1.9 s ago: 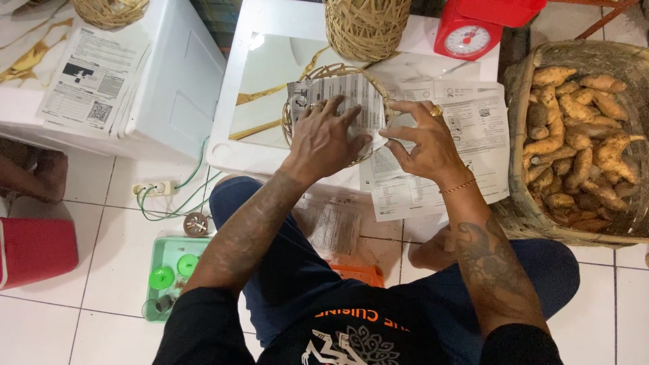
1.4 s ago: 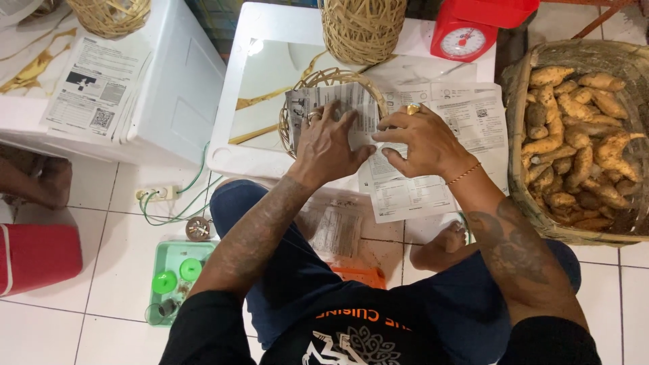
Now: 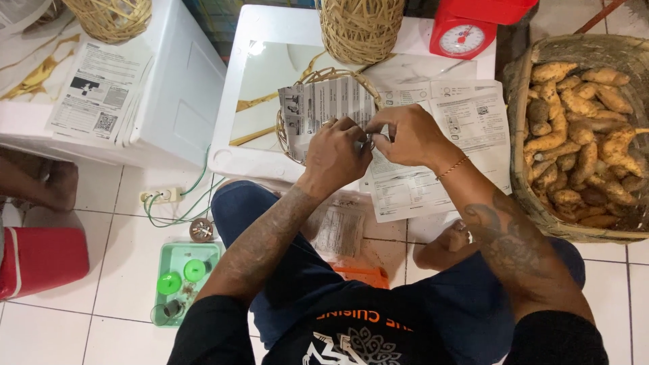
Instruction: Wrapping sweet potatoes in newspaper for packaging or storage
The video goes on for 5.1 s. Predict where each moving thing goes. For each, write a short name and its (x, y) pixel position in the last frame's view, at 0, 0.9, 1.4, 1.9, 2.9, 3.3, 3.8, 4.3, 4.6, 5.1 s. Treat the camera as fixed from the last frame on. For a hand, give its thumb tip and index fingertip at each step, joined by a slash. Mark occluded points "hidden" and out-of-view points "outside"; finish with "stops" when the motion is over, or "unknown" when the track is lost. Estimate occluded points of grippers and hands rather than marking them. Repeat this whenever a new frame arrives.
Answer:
newspaper sheet lining a small basket: (328, 116) (328, 114) (326, 113) (325, 113) (329, 114) (331, 121) (328, 120) (327, 122) (333, 130) (331, 128)
left hand: (370, 142)/(366, 141) (372, 146)/(368, 145) (367, 152)/(367, 144) (365, 151)/(368, 148) (320, 141)/(313, 115) (317, 149)/(313, 96) (312, 146)/(302, 106) (311, 147)/(307, 102) (315, 149)/(309, 96) (313, 150)/(298, 96)
right hand: (379, 136)/(370, 134) (376, 131)/(372, 135) (380, 128)/(378, 137) (374, 138)/(374, 138) (365, 141)/(372, 130) (366, 144)/(346, 97) (331, 128)/(342, 89) (329, 123)/(348, 87) (315, 93)/(339, 85) (327, 101)/(343, 92)

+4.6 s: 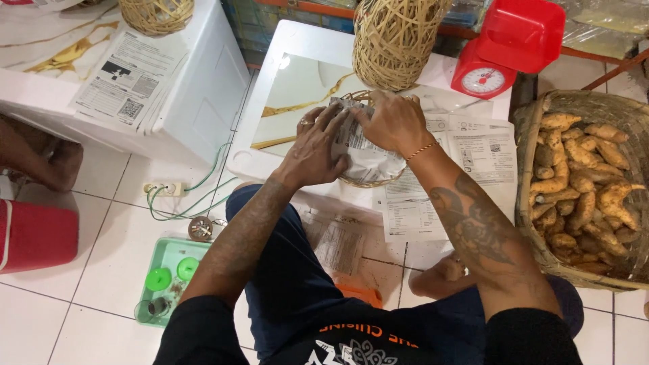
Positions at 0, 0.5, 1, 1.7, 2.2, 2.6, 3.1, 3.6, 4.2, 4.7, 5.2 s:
left hand: (344, 161)/(347, 111) (342, 162)/(336, 109) (337, 162)/(334, 115) (338, 163)/(338, 118) (340, 163)/(335, 110) (340, 165)/(336, 111) (339, 167)/(338, 112) (342, 165)/(344, 111) (343, 162)/(350, 124) stops
right hand: (352, 109)/(373, 105) (362, 117)/(376, 112) (351, 113)/(348, 102) (347, 117)/(347, 103) (348, 115)/(348, 108) (349, 119)/(346, 106) (352, 124)/(350, 108) (349, 111)/(355, 119) (354, 116)/(349, 106) stops

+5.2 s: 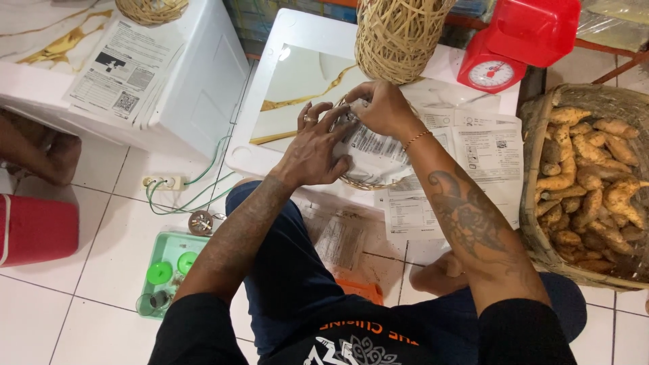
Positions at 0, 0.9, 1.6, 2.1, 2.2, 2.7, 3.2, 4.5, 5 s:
left hand: (346, 161)/(357, 121) (344, 154)/(348, 122) (343, 152)/(350, 122) (359, 153)/(353, 130) (359, 153)/(353, 128) (369, 151)/(377, 105) (370, 155)/(372, 114) (370, 155)/(369, 114) (359, 159)/(362, 116)
right hand: (357, 110)/(345, 103) (346, 111)/(347, 101) (342, 110)/(348, 103) (373, 94)/(376, 93) (379, 119)/(388, 109) (373, 135)/(384, 114) (372, 134)/(382, 108) (373, 132)/(390, 109) (369, 142)/(388, 105)

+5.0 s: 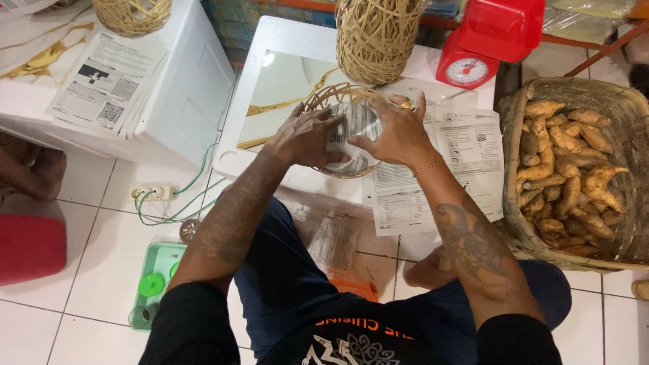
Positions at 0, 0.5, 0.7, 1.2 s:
left hand: (344, 157)/(346, 115) (339, 173)/(338, 117) (340, 175)/(339, 119) (332, 153)/(313, 100)
right hand: (354, 140)/(370, 104) (374, 157)/(374, 113) (377, 158)/(377, 118) (380, 140)/(407, 123)

